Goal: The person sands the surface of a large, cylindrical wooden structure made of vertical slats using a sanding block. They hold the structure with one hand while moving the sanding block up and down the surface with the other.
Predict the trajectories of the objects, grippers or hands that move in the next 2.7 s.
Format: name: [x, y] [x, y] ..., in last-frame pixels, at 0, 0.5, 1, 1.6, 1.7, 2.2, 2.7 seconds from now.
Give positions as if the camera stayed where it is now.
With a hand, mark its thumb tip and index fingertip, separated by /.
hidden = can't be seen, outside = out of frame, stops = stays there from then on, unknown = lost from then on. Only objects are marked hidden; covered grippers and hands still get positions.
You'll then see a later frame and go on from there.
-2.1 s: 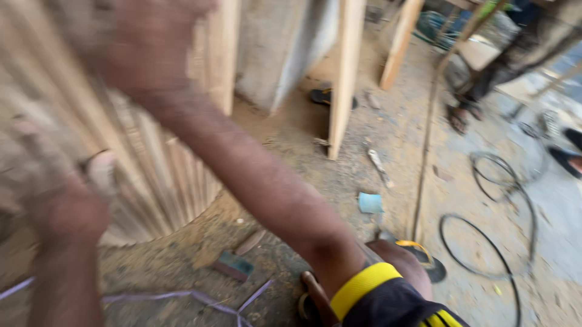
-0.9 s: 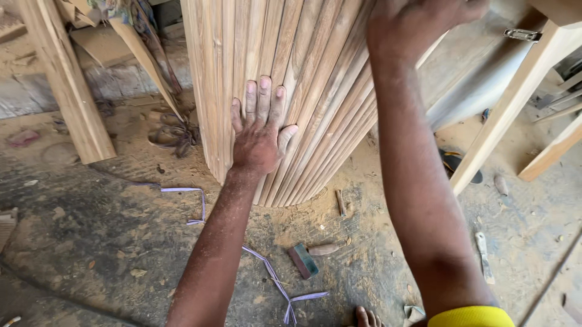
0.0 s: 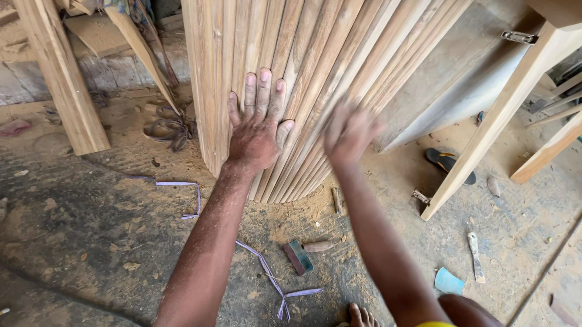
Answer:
small folded piece of sandpaper: hidden [386, 42] [325, 133] [285, 172] [306, 127] [283, 151] hidden
left hand: [292, 130]/[283, 90] [298, 130]/[281, 91] [289, 145]/[281, 91] [262, 141]/[282, 93] [263, 142]/[283, 93] [259, 138]/[279, 92] [252, 143]/[279, 95]
right hand: [343, 108]/[345, 114] [378, 60]/[373, 82] [331, 130]/[311, 153] [279, 179]/[284, 184] [290, 149]/[296, 154] [287, 146]/[296, 151] outside/[358, 31]

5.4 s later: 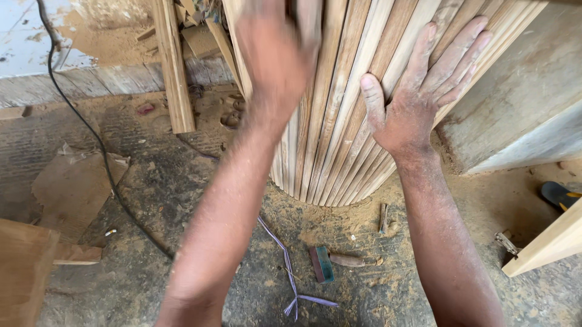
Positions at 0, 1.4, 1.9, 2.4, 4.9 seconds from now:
left hand: [328, 36]/[298, 42] [303, 15]/[307, 1] [315, 37]/[306, 48] unknown
right hand: [367, 81]/[434, 34] [372, 86]/[443, 40] [365, 85]/[430, 46] [357, 84]/[416, 44] unknown

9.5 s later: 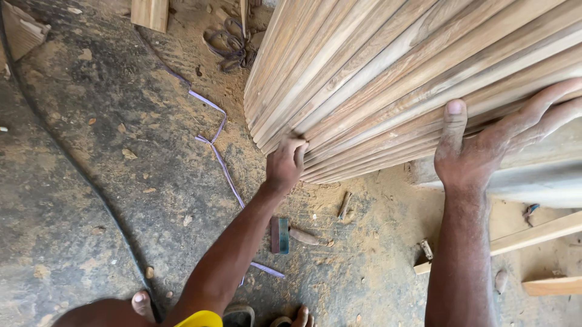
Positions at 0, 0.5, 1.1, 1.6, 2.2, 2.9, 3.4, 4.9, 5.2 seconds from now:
small folded piece of sandpaper: [299, 139] [358, 93] [342, 108] [378, 80] [378, 77] [409, 48] [352, 86] [335, 118] [273, 160]
left hand: [308, 144]/[309, 143] [371, 112]/[373, 100] [350, 123]/[349, 121] [383, 104]/[380, 102] [392, 109]/[391, 89] [411, 82]/[415, 71] [373, 116]/[372, 106] [347, 134]/[348, 132] [280, 166]/[279, 163]
right hand: [458, 107]/[567, 92] [456, 107]/[563, 91] [454, 107]/[563, 93] [456, 107]/[570, 91] [457, 104]/[559, 91] [457, 108]/[575, 88] [459, 105]/[580, 88] [454, 108]/[572, 90] [455, 109]/outside

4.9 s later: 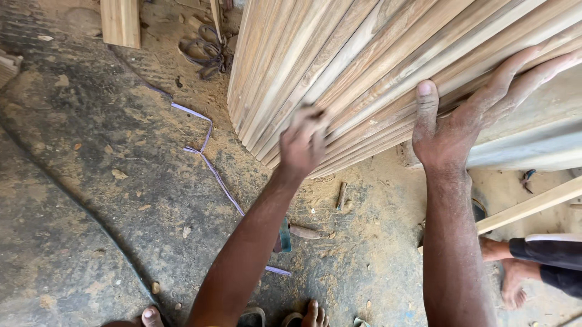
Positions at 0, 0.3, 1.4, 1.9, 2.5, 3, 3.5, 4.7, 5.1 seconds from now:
small folded piece of sandpaper: [315, 113] [262, 161] [495, 60] [378, 101] [416, 104] [477, 60] [330, 150] [325, 145] [414, 66]
left hand: [329, 127]/[329, 125] [270, 166]/[269, 163] [367, 103]/[385, 35] [357, 101]/[362, 45] [353, 101]/[338, 48] [351, 103]/[335, 51] [352, 102]/[336, 46] [353, 103]/[334, 49] [344, 99]/[332, 52]
right hand: [428, 88]/[540, 57] [428, 90]/[548, 55] [486, 77]/[493, 73] [372, 105]/[353, 135] [405, 107]/[390, 134] [458, 64]/[448, 90] [323, 150]/[321, 166] [326, 146]/[311, 160] [395, 83]/[383, 94]

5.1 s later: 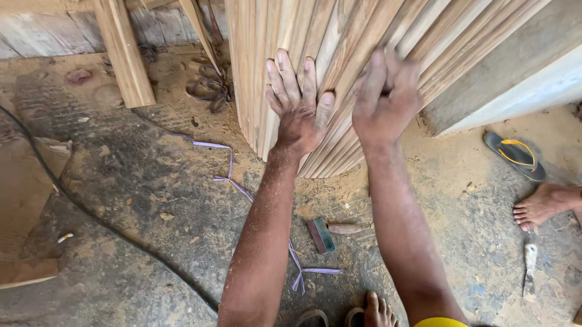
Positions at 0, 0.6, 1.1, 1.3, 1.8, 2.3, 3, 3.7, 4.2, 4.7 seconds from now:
small folded piece of sandpaper: [386, 53] [371, 118] [344, 147] [407, 89] [358, 160] [408, 95] [381, 124] [388, 132] [402, 88] [368, 160]
left hand: [333, 100]/[308, 64] [344, 108]/[308, 65] [350, 111]/[308, 66] [350, 113]/[309, 67] [351, 112]/[308, 67] [347, 112]/[306, 68] [351, 112]/[309, 68] [354, 110]/[310, 66] [354, 111]/[309, 67] [360, 116]/[314, 70]
right hand: [372, 73]/[366, 86] [360, 125]/[357, 133] [341, 152]/[342, 158] [394, 104]/[389, 107] [351, 161]/[351, 168] [403, 99]/[396, 110] [374, 127]/[371, 127] [376, 137]/[376, 137] [394, 105]/[399, 99] [361, 167]/[362, 168]

